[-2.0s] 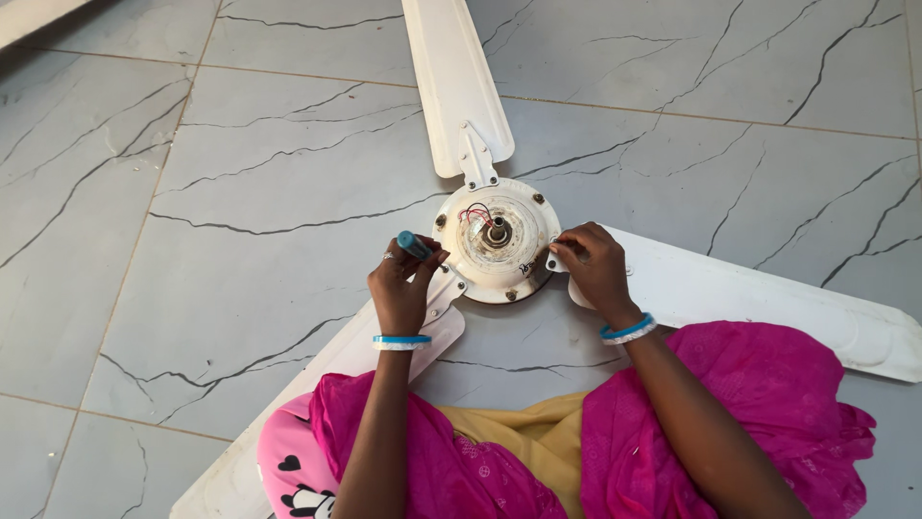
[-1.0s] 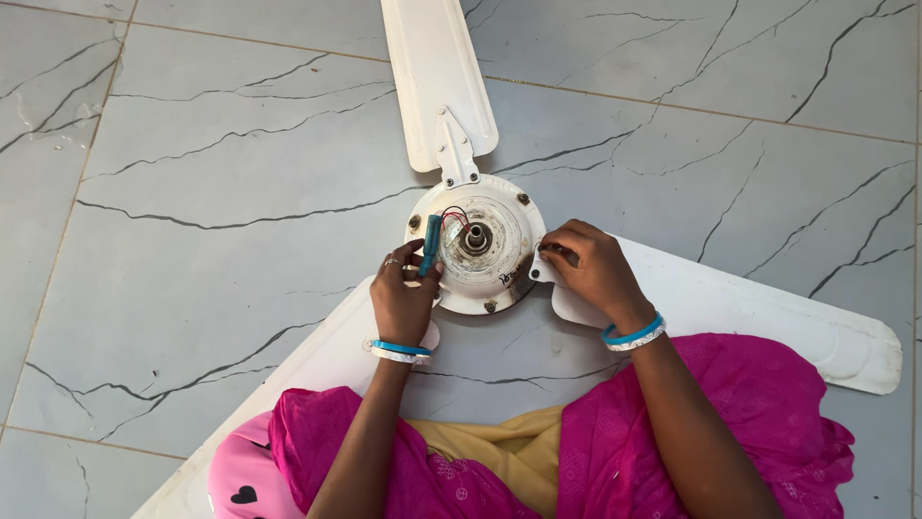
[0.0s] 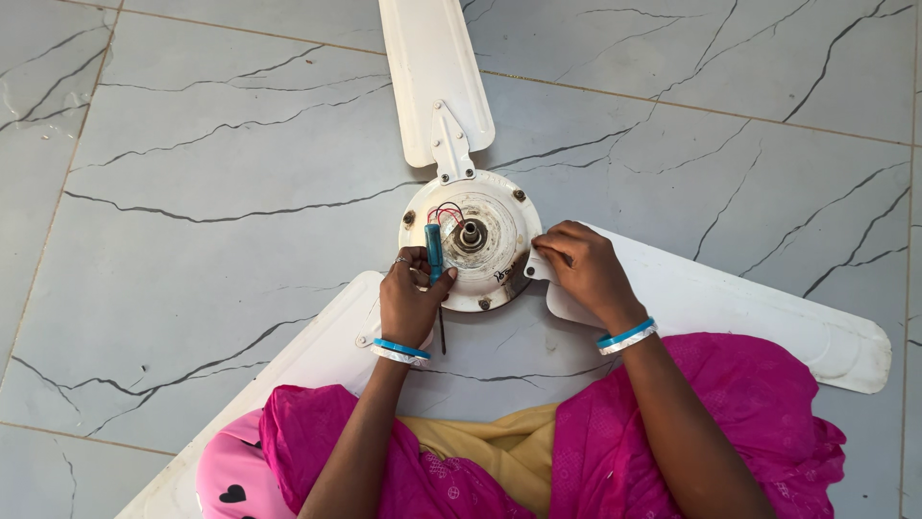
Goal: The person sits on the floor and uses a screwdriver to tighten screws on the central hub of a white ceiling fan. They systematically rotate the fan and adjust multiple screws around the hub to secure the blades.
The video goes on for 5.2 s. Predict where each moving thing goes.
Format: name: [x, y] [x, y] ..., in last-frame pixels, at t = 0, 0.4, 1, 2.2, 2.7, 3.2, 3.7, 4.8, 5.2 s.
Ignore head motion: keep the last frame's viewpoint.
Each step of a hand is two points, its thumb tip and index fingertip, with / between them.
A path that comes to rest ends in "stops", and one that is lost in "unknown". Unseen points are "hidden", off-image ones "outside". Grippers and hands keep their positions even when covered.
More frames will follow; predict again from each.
teal-handled screwdriver: [436, 274] [437, 274] [436, 274] [435, 273] [433, 275] [445, 268] [495, 309] [516, 310] [498, 325]
left hand: [454, 272]/[430, 260] [455, 272]/[431, 258] [454, 272]/[430, 260] [454, 271]/[430, 260] [452, 272]/[429, 261] [454, 284]/[446, 256] [477, 315]/[491, 285] [459, 298]/[463, 277] [493, 332]/[496, 291]
right hand: [537, 250]/[535, 239] [535, 248]/[532, 240] [532, 254]/[540, 238] [535, 270]/[530, 261] [526, 273]/[524, 264] [521, 278]/[523, 260] [498, 333]/[500, 282] [517, 314]/[520, 287] [489, 333]/[497, 312]

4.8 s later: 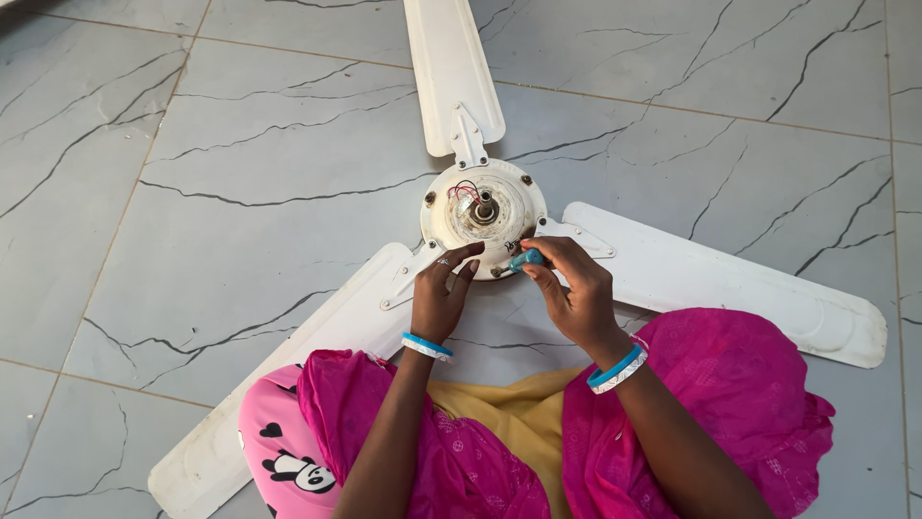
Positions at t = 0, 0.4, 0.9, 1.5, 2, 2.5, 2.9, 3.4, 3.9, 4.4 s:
teal-handled screwdriver: [524, 261] [509, 275] [505, 275] [513, 267] [513, 261] [513, 258] [510, 259] [510, 247] [454, 233] [442, 237]
left hand: [476, 265]/[479, 247] [505, 293]/[508, 254] [495, 285]/[504, 259] [507, 287]/[505, 258] [506, 283]/[506, 254] [506, 282]/[507, 258] [505, 280]/[504, 260] [486, 278]/[471, 240] [466, 288]/[410, 228] [461, 290]/[407, 227]
right hand: [525, 265]/[528, 241] [501, 285]/[507, 261] [493, 284]/[496, 261] [503, 272]/[510, 248] [512, 269]/[517, 241] [514, 266]/[516, 239] [508, 267]/[510, 238] [510, 254]/[517, 224] [458, 240]/[461, 206] [447, 244]/[450, 212]

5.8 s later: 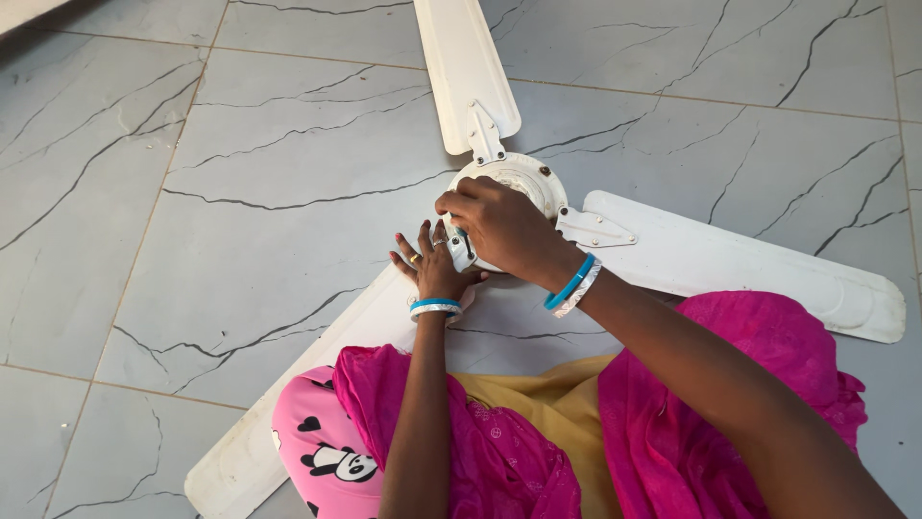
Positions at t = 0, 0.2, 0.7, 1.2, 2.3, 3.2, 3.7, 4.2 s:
right hand: [454, 219]/[442, 209] [449, 226]/[446, 212] [475, 233]/[449, 227] [466, 253]/[449, 226] [462, 231]/[465, 216] [463, 222]/[458, 212] [474, 224]/[457, 213] [447, 227]/[443, 208]

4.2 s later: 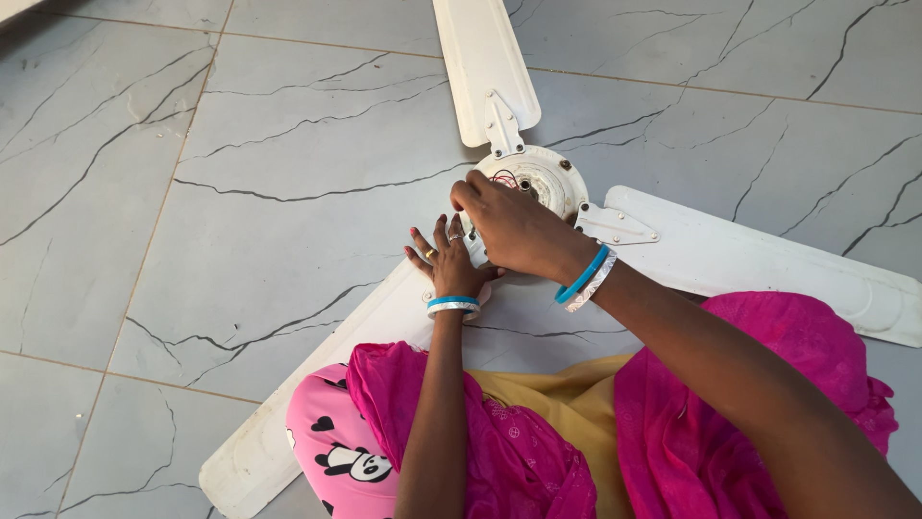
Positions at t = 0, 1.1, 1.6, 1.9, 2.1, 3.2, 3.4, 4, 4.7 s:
teal-handled screwdriver: [474, 223] [593, 153] [636, 121] [626, 124] [621, 129] [618, 123] [618, 121] [619, 123] [623, 130]
left hand: [507, 274]/[451, 219] [507, 234]/[458, 204] [554, 179]/[508, 156] [545, 178]/[513, 157] [542, 179]/[513, 158] stops
right hand: [469, 227]/[466, 206] [601, 143]/[617, 109] [638, 112]/[652, 87] [625, 115]/[638, 84] [608, 127]/[618, 92] [621, 119]/[632, 92] [624, 117]/[636, 88] [626, 121]/[634, 90] [615, 130]/[619, 102]

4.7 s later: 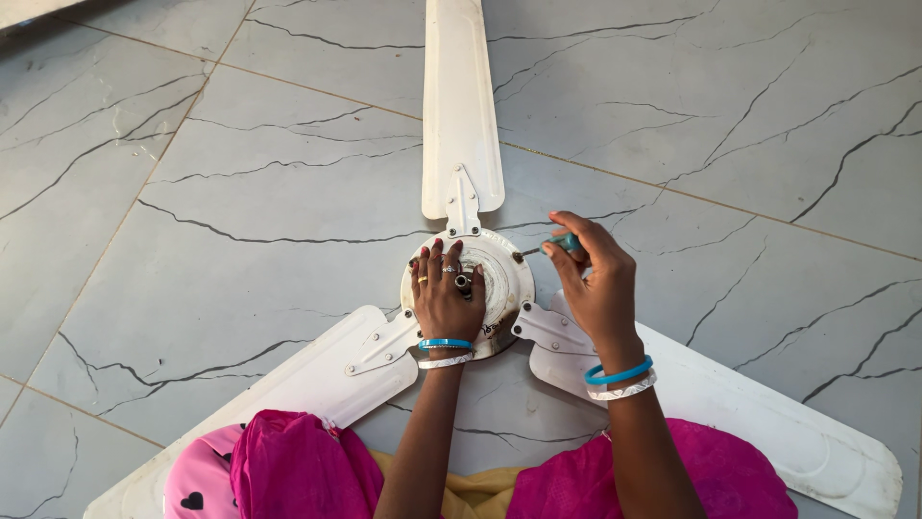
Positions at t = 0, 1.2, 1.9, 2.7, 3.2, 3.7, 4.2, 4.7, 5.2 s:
teal-handled screwdriver: [553, 247] [563, 272] [569, 267] [547, 283] [566, 305] [571, 302] [569, 305] [570, 302] [565, 309]
right hand: [544, 246]/[553, 217] [557, 251]/[566, 239] [559, 250]/[571, 237] [530, 288]/[548, 276] [553, 305]/[575, 298] [562, 300]/[584, 289] [556, 300]/[577, 291] [568, 309]/[585, 291] [559, 318]/[570, 295]

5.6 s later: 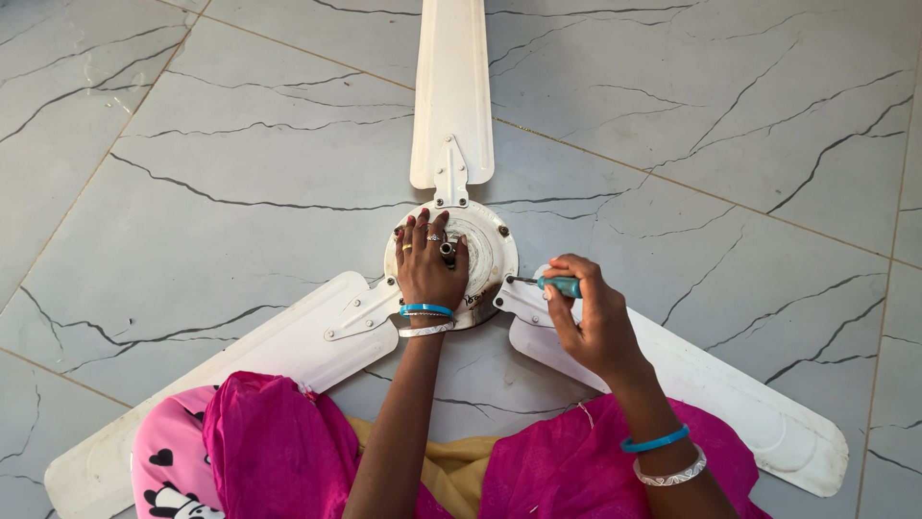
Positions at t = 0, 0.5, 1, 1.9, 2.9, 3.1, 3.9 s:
teal-handled screwdriver: [549, 284] [543, 296] [532, 295] [534, 290] [503, 206] [451, 183] [437, 181]
left hand: [461, 240]/[442, 212] [462, 239]/[443, 211] [462, 239]/[443, 211] [460, 238]/[441, 210] [442, 291]/[409, 236] [427, 316]/[386, 252] [435, 319]/[396, 251]
right hand: [546, 289]/[560, 263] [538, 294]/[554, 277] [529, 301]/[536, 275] [534, 286]/[547, 265] [505, 191]/[541, 155] [450, 166]/[481, 129] [432, 163]/[452, 126]

